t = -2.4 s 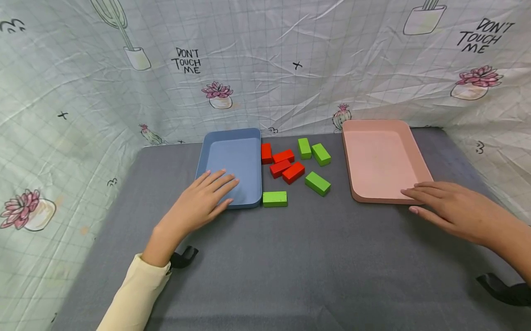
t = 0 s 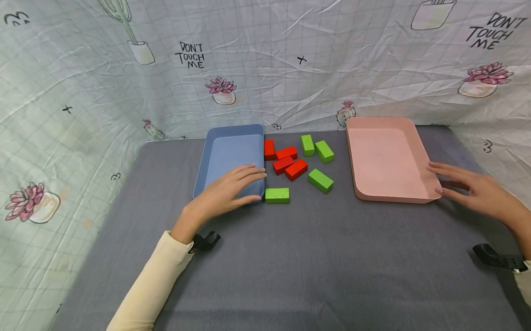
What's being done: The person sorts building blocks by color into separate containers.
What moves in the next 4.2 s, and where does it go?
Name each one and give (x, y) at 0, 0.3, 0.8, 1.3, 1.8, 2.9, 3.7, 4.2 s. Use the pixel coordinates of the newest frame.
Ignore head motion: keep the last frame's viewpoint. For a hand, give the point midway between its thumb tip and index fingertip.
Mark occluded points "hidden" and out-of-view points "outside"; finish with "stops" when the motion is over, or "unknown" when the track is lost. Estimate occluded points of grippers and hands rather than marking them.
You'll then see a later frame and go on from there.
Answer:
green rectangular block: (277, 195) (277, 195) (277, 195) (278, 195) (280, 195) (296, 202) (312, 206) (312, 195)
left hand: (261, 189) (267, 191) (273, 194) (276, 198) (279, 198) (295, 202) (310, 206) (311, 195)

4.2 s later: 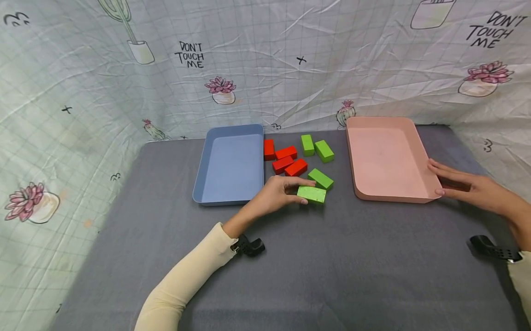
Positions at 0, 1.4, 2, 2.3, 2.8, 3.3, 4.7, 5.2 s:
green rectangular block: (312, 195) (330, 192) (335, 185) (338, 183) (342, 178) (349, 175) (363, 176) (367, 175)
left hand: (311, 195) (327, 192) (333, 184) (336, 183) (340, 178) (345, 174) (359, 175) (364, 173)

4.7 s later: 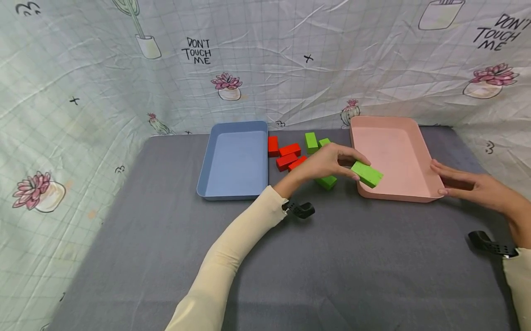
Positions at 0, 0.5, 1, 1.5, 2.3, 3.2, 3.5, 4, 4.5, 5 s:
green rectangular block: (367, 175) (371, 173) (373, 170) (376, 166) (386, 166) (402, 169) (403, 169) (404, 176) stops
left hand: (363, 173) (368, 171) (371, 167) (374, 163) (385, 161) (401, 164) (402, 165) (404, 171) (403, 173) (397, 169)

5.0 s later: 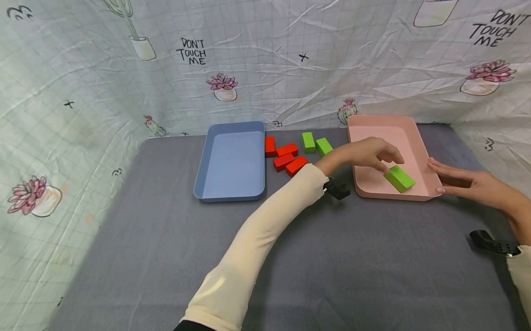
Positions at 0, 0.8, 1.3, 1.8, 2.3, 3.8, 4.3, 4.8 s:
green rectangular block: (322, 179) (322, 179) (322, 179) (322, 179) (322, 178) (326, 175) (332, 171) (338, 173)
left hand: (395, 169) (366, 175) (343, 177) (327, 178) (322, 176) (327, 176) (332, 171) (338, 173)

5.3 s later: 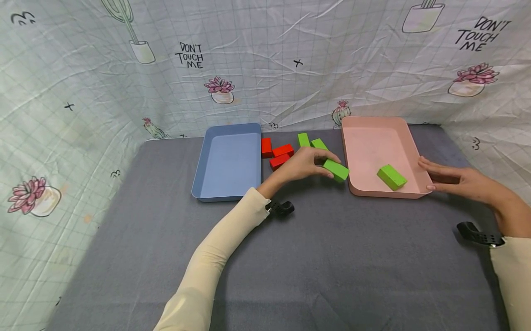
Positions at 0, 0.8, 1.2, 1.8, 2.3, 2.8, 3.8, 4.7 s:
green rectangular block: (336, 170) (344, 170) (347, 171) (354, 170) (357, 168) (360, 167) (367, 167) (373, 168)
left hand: (336, 171) (343, 171) (347, 171) (354, 170) (357, 166) (358, 165) (365, 166) (373, 167)

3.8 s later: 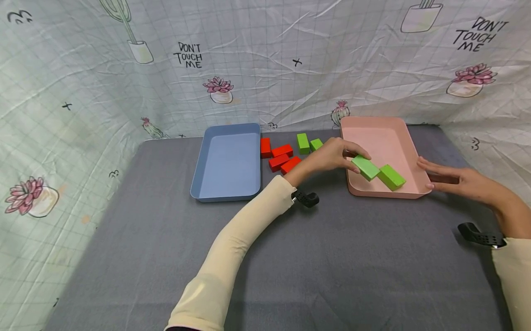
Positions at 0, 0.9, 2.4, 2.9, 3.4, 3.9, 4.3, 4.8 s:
green rectangular block: (366, 167) (372, 168) (371, 170) (372, 169) (375, 167) stops
left hand: (364, 166) (372, 167) (370, 167) (372, 166) (374, 164) (376, 163) (378, 162) (377, 157)

